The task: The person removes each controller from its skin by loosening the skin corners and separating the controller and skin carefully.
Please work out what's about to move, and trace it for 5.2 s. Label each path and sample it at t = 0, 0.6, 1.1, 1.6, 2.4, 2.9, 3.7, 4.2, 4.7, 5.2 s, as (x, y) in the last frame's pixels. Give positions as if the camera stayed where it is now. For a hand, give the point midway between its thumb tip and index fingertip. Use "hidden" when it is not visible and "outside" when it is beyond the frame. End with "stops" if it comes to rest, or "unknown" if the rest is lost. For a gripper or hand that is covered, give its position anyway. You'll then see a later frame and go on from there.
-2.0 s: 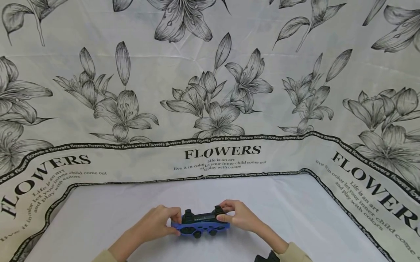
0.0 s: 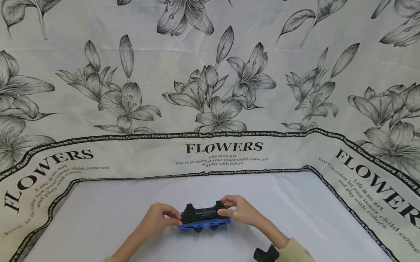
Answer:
blue silicone controller skin: (204, 224) (204, 223) (204, 222) (205, 222) (204, 219) (204, 216) stops
left hand: (189, 220) (190, 216) (191, 213) (193, 209) (200, 203) (199, 198) stops
right hand: (224, 206) (224, 206) (224, 204) (224, 205) (224, 201) (223, 196) (227, 202) (218, 212) stops

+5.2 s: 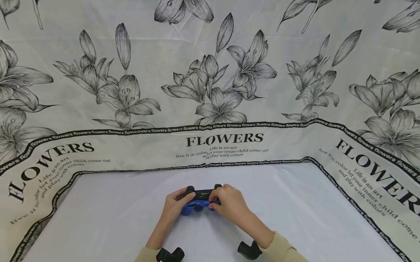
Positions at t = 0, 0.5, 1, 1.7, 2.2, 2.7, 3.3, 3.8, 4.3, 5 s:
blue silicone controller skin: (203, 205) (201, 205) (201, 205) (202, 208) (202, 207) (203, 210) stops
right hand: (216, 203) (215, 200) (215, 200) (216, 204) (215, 204) (215, 211) (219, 212) (220, 216) (221, 216) (223, 218)

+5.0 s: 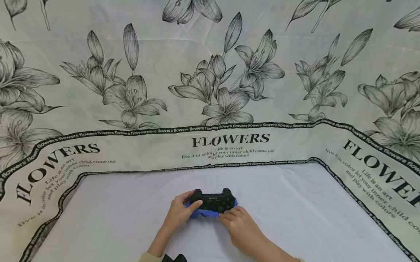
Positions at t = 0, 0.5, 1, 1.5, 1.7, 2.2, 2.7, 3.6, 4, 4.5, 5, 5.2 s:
left hand: (205, 194) (205, 194) (205, 194) (205, 195) (205, 195) (205, 196) (205, 196) (205, 195) (205, 196) (202, 203) stops
right hand: (230, 220) (231, 217) (217, 211) (215, 209) (215, 209) (215, 212) (216, 216) (216, 223) (221, 222) (242, 197) (241, 200) (241, 200)

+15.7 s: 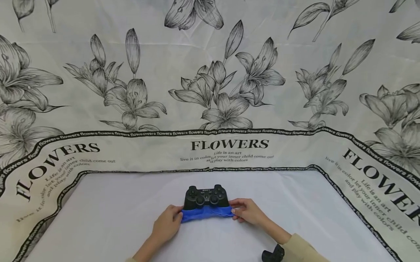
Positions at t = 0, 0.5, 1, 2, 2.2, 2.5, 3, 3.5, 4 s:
blue silicone controller skin: (207, 213) (207, 210) (206, 214) (206, 207) (206, 204) (206, 207) (207, 211) (207, 213) (207, 217)
left hand: (190, 209) (191, 209) (193, 216) (192, 209) (193, 206) (193, 208) (194, 213) (194, 217) (193, 218)
right hand: (236, 207) (236, 205) (235, 217) (234, 210) (233, 206) (234, 209) (233, 212) (234, 214) (235, 217)

